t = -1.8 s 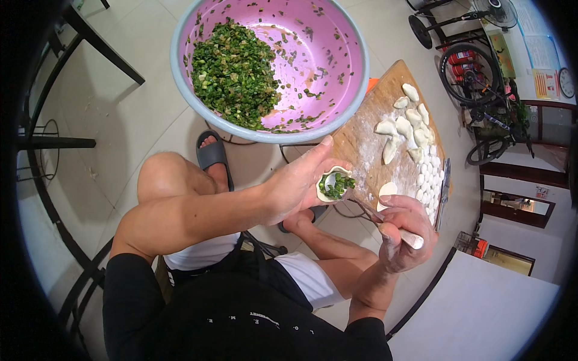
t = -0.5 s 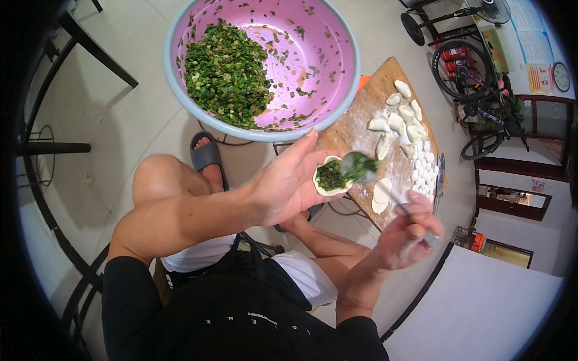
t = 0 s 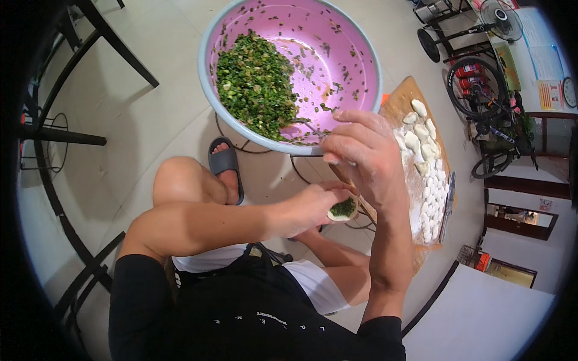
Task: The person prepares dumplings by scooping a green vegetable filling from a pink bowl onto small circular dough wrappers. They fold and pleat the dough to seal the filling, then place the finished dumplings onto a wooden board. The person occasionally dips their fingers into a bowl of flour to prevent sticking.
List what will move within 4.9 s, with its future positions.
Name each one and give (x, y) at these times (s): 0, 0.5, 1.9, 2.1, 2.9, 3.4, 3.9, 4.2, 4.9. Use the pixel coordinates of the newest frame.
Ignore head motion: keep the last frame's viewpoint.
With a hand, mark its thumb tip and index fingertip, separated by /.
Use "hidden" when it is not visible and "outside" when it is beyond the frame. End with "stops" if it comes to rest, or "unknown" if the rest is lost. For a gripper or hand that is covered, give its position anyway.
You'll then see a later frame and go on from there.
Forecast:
metal spoon: (314, 131) (304, 142) (306, 92) stops
dumpling wrapper with green filling: (342, 208) (345, 211) (364, 214) (365, 218) (364, 221) (376, 216) (373, 217) (373, 218) (362, 214)
left hand: (348, 190)/(356, 192) (350, 196)/(361, 200) (363, 211)/(371, 205) (366, 224)/(374, 208) (362, 236)/(374, 196) (371, 214)/(379, 200) (367, 214)/(378, 201) (367, 216)/(379, 202) (365, 218)/(370, 204)
right hand: (326, 157)/(332, 143) (318, 205)/(325, 131) (359, 222)/(370, 218) (361, 222)/(374, 217) (367, 226)/(378, 222) (375, 244)/(405, 202) (387, 228)/(383, 195) (381, 227)/(386, 202) (358, 229)/(373, 219)

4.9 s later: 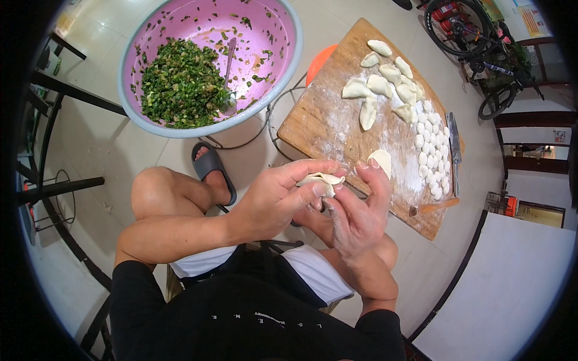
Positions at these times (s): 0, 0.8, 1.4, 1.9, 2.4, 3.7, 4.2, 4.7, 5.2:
dumpling wrapper with green filling: (322, 182) (322, 184) (318, 186) (332, 189) (333, 188) (329, 185) (339, 170) (346, 166) (350, 166)
left hand: (322, 187)/(332, 169) (324, 187)/(332, 178) (325, 190)/(332, 183) (324, 203)/(336, 157) (323, 193)/(337, 164) (330, 177)/(336, 174) (333, 164)/(327, 117) (343, 161)/(341, 127) (358, 173)/(357, 128)
right hand: (323, 202)/(336, 186) (333, 199)/(344, 182) (332, 196)/(335, 183) (346, 191)/(346, 179) (338, 191)/(341, 182) (329, 190)/(346, 160) (353, 159)/(335, 138) (360, 163)/(353, 140) (375, 155)/(352, 137)

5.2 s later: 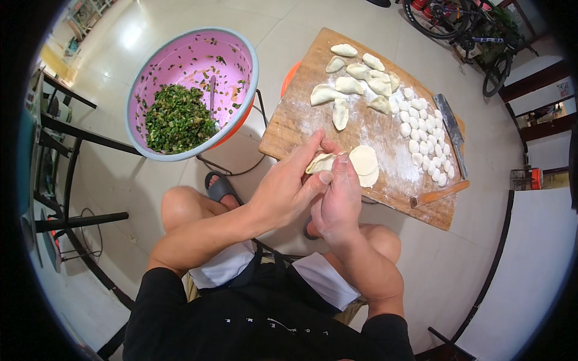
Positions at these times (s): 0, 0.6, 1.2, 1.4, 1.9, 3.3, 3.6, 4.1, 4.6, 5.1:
dumpling wrapper with green filling: (322, 164) (322, 158) (321, 161) (320, 165) (328, 164) (324, 161) (329, 164) (365, 158) (342, 153) (331, 144)
left hand: (325, 168)/(320, 128) (318, 156)/(317, 133) (320, 155)/(328, 136) (319, 151)/(329, 138) (326, 167)/(328, 136) (324, 166)/(326, 134) (324, 164)/(326, 148) (341, 177)/(344, 134) (323, 162)/(317, 123) (84, 210)/(78, 184)
right hand: (346, 150)/(323, 138) (329, 157)/(318, 153) (335, 158)/(329, 148) (330, 162)/(329, 152) (341, 162)/(343, 148) (340, 165)/(326, 150) (340, 164)/(329, 148) (375, 163)/(368, 141) (345, 160)/(342, 139) (331, 147)/(326, 127)

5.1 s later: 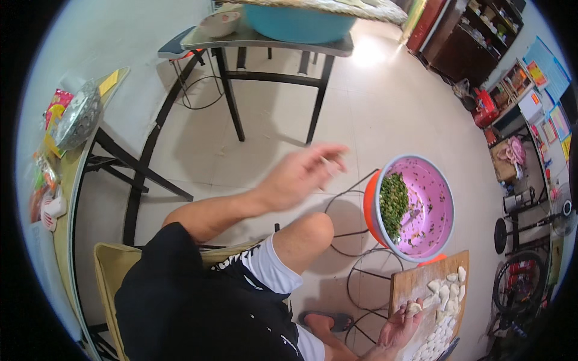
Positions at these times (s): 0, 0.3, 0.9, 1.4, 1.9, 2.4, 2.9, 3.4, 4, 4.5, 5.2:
dumpling wrapper with green filling: (414, 309) (411, 293) (227, 161) (183, 92) (212, 95) (241, 85) outside (368, 2) (379, 9) hidden hidden
left hand: (334, 172)/(347, 152) (195, 116)/(203, 91) (80, 139)/(70, 124) (156, 112)/(157, 81) (189, 103)/(188, 90) (224, 85)/(221, 62) (240, 61)/(217, 22) (222, 75)/(201, 39) (207, 89)/(187, 49) (137, 117)/(123, 90) (90, 131)/(83, 126)
right hand: (414, 310)/(420, 299) (410, 290)/(412, 282) (218, 171)/(226, 141) (172, 111)/(182, 67) (203, 111)/(208, 75) (227, 95)/(237, 65) outside outside outside outside/(258, 6) (227, 92)/(226, 103)

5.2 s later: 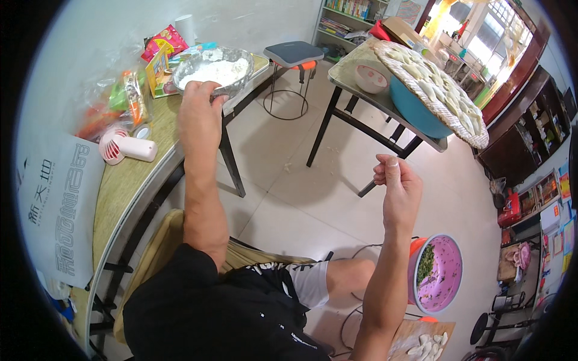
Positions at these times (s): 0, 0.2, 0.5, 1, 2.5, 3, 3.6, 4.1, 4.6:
metal bowl of flour: (213, 73) (246, 79) (385, 160) (447, 321) (463, 307) (460, 259) (436, 207) (420, 185) (375, 143)
left hand: (224, 98)/(216, 87) (245, 114)/(241, 102) (348, 192)/(355, 182) (411, 321)/(421, 323) (435, 305)/(446, 309) (429, 265)/(440, 265) (407, 219)/(417, 218) (391, 198)/(400, 194) (342, 157)/(351, 149)
right hand: (391, 157)/(378, 159) (404, 164)/(391, 164) (431, 213)/(434, 204) (428, 318)/(436, 310) outside (409, 344)/(408, 342) (448, 327)/(447, 327) outside outside

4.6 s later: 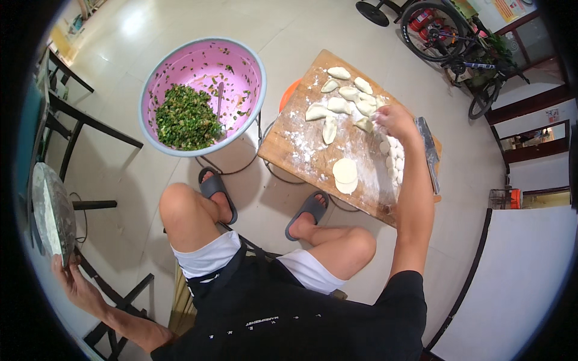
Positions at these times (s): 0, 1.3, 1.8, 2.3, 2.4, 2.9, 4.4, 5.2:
left hand: (68, 263)/(60, 253) (98, 343)/(92, 342) (107, 342)/(98, 340) unknown
right hand: (376, 117)/(374, 118) (109, 181)/(118, 190) unknown

